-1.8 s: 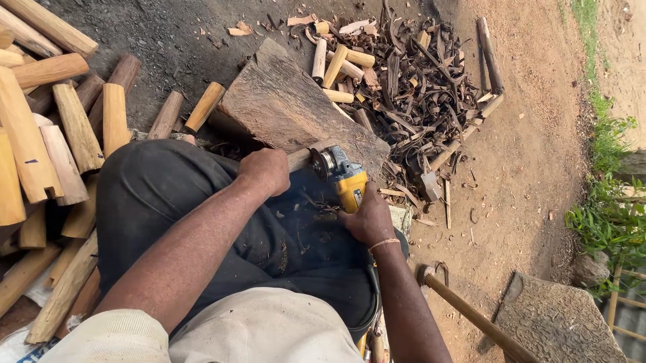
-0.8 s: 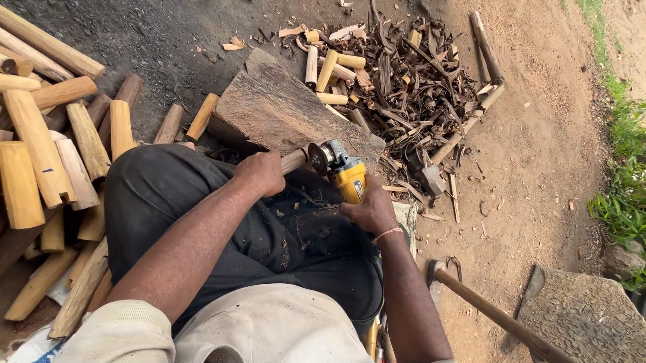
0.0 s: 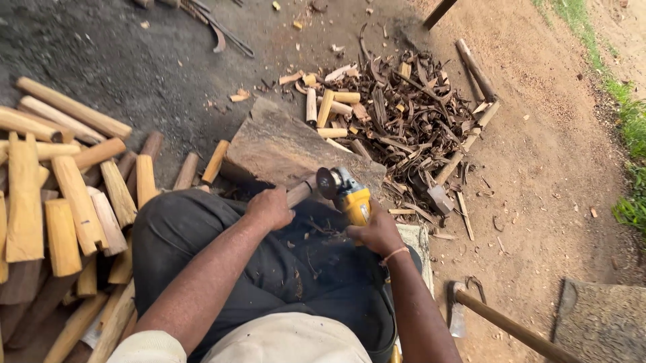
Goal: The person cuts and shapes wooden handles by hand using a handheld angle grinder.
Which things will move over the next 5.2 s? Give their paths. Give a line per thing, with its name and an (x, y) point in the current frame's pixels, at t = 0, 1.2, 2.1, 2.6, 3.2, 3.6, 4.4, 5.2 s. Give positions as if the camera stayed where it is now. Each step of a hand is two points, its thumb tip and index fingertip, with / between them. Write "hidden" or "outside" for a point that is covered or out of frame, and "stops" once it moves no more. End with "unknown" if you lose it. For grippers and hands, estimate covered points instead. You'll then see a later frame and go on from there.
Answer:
yellow angle grinder: (352, 202) (408, 231) (416, 231) (415, 229) (400, 223) (381, 199) (360, 191) (364, 196)
dark brown wooden handle: (297, 195) (283, 223) stops
left hand: (295, 213)/(282, 196) (410, 303)/(415, 294) (387, 301)/(410, 281) (380, 293)/(406, 275) (383, 287)/(389, 234) (378, 247)/(365, 241) (364, 242)/(358, 234) (358, 228)/(348, 228)
right hand: (349, 232)/(364, 210) (406, 236)/(387, 231) (403, 231)/(383, 228) (405, 228)/(384, 221) (394, 223)/(379, 218) (374, 200)/(363, 194) (345, 211)/(360, 206) (361, 305)/(374, 275)

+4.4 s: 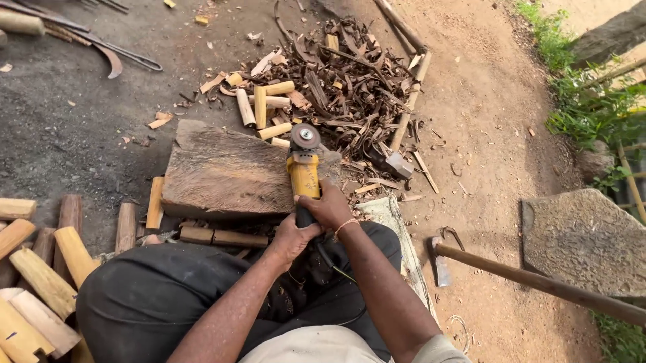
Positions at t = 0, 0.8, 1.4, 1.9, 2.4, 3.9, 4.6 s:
yellow angle grinder: (304, 176) (304, 179) (314, 199) stops
left hand: (323, 226)/(318, 218) (314, 214)/(307, 214) (414, 260)/(420, 216) (540, 340)/(525, 315) outside outside outside
right hand: (298, 200)/(314, 187) (331, 297)/(341, 259) outside outside outside (444, 304)/(431, 287) (398, 288)/(401, 277)

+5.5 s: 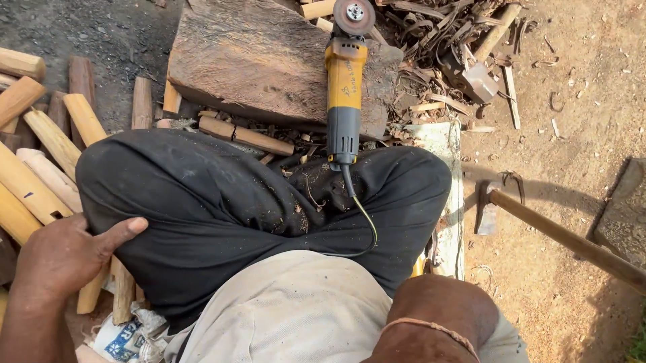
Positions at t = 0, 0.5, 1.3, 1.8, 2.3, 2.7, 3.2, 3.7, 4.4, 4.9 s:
dark brown wooden handle: (260, 141) (287, 128) (288, 21) outside (300, 41) (326, 73) (289, 84) outside (311, 7) (311, 7)
left hand: (144, 226)/(91, 248) (275, 136)/(273, 132) (300, 87)/(296, 50) (330, 130)/(320, 111) (297, 102)/(291, 90) (263, 72)/(241, 22) (240, 51)/(290, 51) outside (244, 182)/(217, 149) (332, 115)/(318, 97)
right hand: (447, 314)/(423, 307) (436, 132)/(440, 123) (307, 90)/(319, 33) outside (259, 53)/(257, 12) (299, 96)/(296, 62) (322, 109)/(310, 68) (416, 143)/(413, 126) (391, 122)/(401, 108) (361, 101)/(353, 92)

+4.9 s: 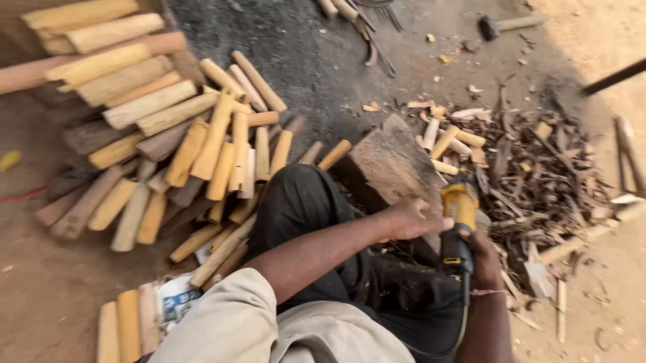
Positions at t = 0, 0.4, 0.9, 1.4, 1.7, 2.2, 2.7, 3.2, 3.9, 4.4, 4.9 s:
yellow angle grinder: (459, 214) (434, 169) (447, 160) (465, 229) (476, 263) (468, 275) (469, 275) (466, 273) (465, 273) (481, 272) (464, 247)
short tan wooden handle: (261, 119) (261, 119) (261, 119) (261, 119) (261, 119) (276, 126) (357, 83) (487, 118) (487, 118) hidden hidden
long pale yellow wooden handle: (281, 152) (281, 152) (281, 152) (281, 152) (281, 152) (281, 152) (281, 152) (283, 162) (387, 125) (402, 195) (405, 215)
left hand: (448, 227)/(427, 210) (442, 179)/(449, 187) (442, 172)/(454, 174) (466, 258)/(461, 232) (450, 302)/(461, 257) (276, 131)/(274, 123) (365, 81)/(370, 65) (312, 151)/(290, 128) (383, 103)/(384, 64) (379, 208)/(382, 187) (394, 226)/(382, 206)
right hand: (461, 230)/(451, 221) (427, 235)/(442, 201) (422, 233)/(437, 207) (476, 241)/(463, 228) (472, 272)/(466, 247) (480, 283)/(463, 255) (481, 284)/(463, 255) (478, 281)/(463, 252) (473, 280)/(463, 252) (490, 273)/(480, 249) (455, 264)/(474, 246)

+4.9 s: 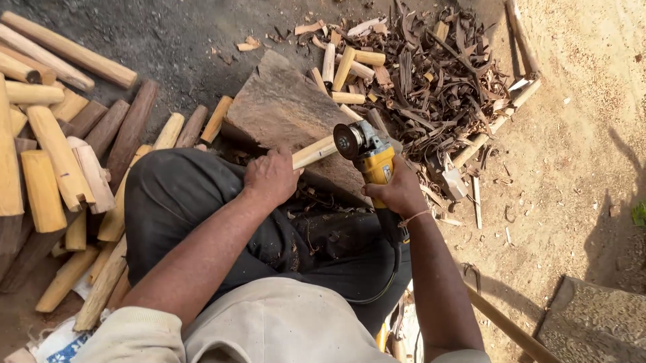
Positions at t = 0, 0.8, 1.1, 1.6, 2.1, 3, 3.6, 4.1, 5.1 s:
left hand: (299, 171)/(280, 153) (296, 167)/(282, 157) (293, 167)/(283, 156) (299, 168)/(286, 158) (302, 167)/(289, 158) (306, 168)/(287, 159) (313, 168)/(294, 156) (315, 169)/(293, 162) (316, 168)/(297, 163)

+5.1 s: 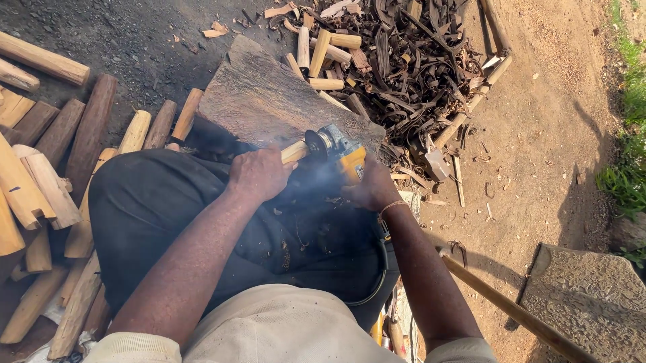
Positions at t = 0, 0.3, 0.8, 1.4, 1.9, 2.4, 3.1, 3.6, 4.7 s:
left hand: (295, 165)/(273, 160) (295, 165)/(275, 159) (296, 166)/(276, 157) (281, 145)/(264, 152) (282, 140)/(267, 161) (284, 144)/(268, 164) (284, 145)/(268, 163) (282, 150)/(273, 158) (295, 162)/(272, 151)
right hand: (345, 189)/(365, 166) (344, 188)/(365, 167) (344, 188)/(366, 164) (349, 193)/(364, 170) (343, 196)/(358, 174) (340, 192)/(361, 166) (339, 187)/(362, 165) (334, 182)/(362, 161) (348, 192)/(364, 167)

